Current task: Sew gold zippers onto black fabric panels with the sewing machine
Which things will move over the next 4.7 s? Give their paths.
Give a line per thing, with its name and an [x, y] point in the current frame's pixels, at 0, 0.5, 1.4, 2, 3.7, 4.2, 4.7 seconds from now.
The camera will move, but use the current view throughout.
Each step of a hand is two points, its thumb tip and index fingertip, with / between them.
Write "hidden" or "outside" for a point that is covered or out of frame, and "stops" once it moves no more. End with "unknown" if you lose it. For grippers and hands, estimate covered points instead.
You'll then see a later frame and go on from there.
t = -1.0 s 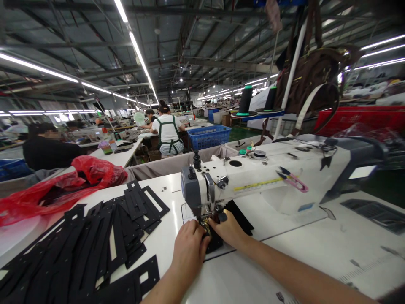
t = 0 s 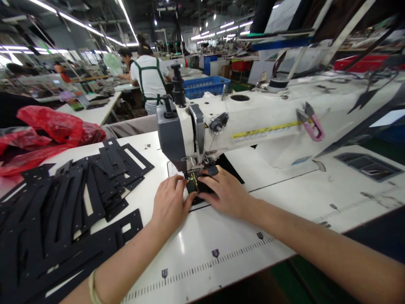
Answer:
black fabric panel with gold zipper and trim: [214, 179] [215, 175] [211, 173] [208, 173] [223, 186] [229, 202] [226, 200]
left hand: [193, 193]/[189, 186] [189, 201]/[197, 199] [186, 192]/[192, 190] [186, 186]/[191, 185] [173, 192]/[186, 200] [233, 227]/[244, 209] [187, 192]/[191, 187]
right hand: [199, 191]/[197, 181] [200, 198]/[192, 192] [201, 185]/[194, 184] [199, 181]/[193, 181] unknown

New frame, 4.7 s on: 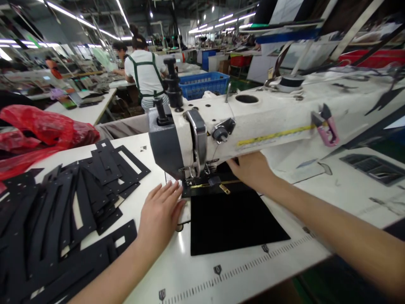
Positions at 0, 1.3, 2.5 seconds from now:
black fabric panel with gold zipper and trim: [229, 211] [227, 201] [225, 202]
left hand: [186, 202]/[190, 196] [185, 194]/[190, 190] [184, 192]/[189, 191]
right hand: [221, 166]/[225, 171] [201, 188]/[193, 190] [197, 187]/[191, 189]

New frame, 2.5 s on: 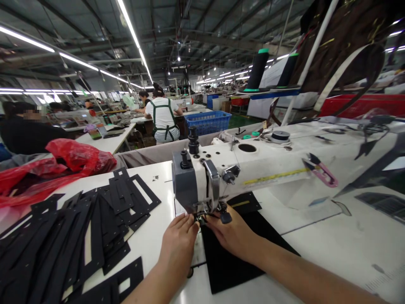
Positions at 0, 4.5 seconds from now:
left hand: [196, 226]/[201, 225] [185, 286]/[187, 252]
right hand: [209, 221]/[203, 223] outside/[255, 291]

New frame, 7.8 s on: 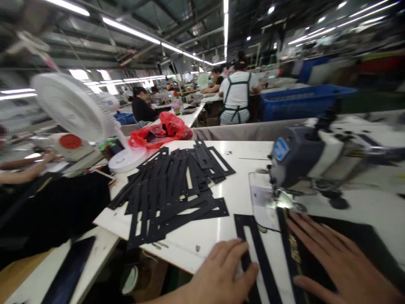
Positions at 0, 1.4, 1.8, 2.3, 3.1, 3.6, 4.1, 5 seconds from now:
black fabric panel with gold zipper: [332, 262] [345, 264] [340, 259] [350, 275] [343, 253] [341, 237] [337, 242] [335, 242]
black slotted trim strip: [256, 262] [287, 241] [289, 238] [297, 254] [297, 242] [294, 227] [296, 234] [290, 233]
left hand: [249, 284]/[259, 266] [278, 230]/[297, 227] [280, 234]/[296, 227] [285, 233]/[293, 227] [284, 215]/[293, 215] [287, 210]/[290, 209] [287, 211]/[292, 209] [283, 208]/[290, 206]
right hand: [295, 275]/[291, 225] [301, 241]/[290, 213] [307, 241]/[295, 214] [314, 252]/[292, 218] [312, 236]/[287, 206] [316, 229]/[290, 199] [311, 229]/[287, 201] [307, 227]/[286, 202]

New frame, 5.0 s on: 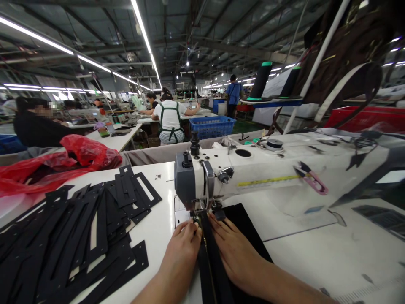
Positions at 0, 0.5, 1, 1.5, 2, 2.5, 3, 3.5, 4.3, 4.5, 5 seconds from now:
black fabric panel with gold zipper: [233, 253] [234, 245] [238, 252] [239, 252] [236, 239] [232, 239] [232, 243] [230, 241] [231, 239] [232, 238] [234, 240]
black slotted trim strip: [208, 260] [209, 254] [209, 260] [210, 256] [208, 244] stops
left hand: [198, 236]/[204, 229] [196, 227]/[202, 228] [190, 246]/[203, 234] [197, 255]/[207, 247] [196, 238]/[204, 234] [194, 243]/[206, 232] [196, 244]/[205, 234] [196, 244]/[207, 233] [191, 243]/[204, 231] [193, 245]/[205, 232] [197, 257]/[206, 250]
right hand: [217, 247]/[200, 227] [217, 237]/[198, 220] outside/[204, 283] outside/[205, 294] [220, 277]/[200, 265] unknown

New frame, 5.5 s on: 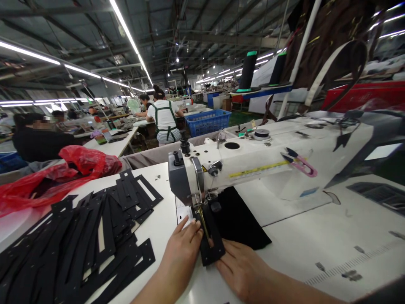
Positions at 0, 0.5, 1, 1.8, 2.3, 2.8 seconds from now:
black fabric panel with gold zipper: [231, 221] [227, 213] [221, 206] [218, 207] stops
black slotted trim strip: [208, 230] [204, 219] [201, 213] stops
left hand: [199, 237]/[205, 233] [195, 226]/[203, 221] [194, 222]/[202, 217] [195, 224]/[201, 219] [194, 226]/[200, 221] [193, 220]/[198, 219]
right hand: [218, 264]/[208, 261] [209, 241]/[206, 243] [207, 225]/[203, 230] [216, 209]/[213, 211] stops

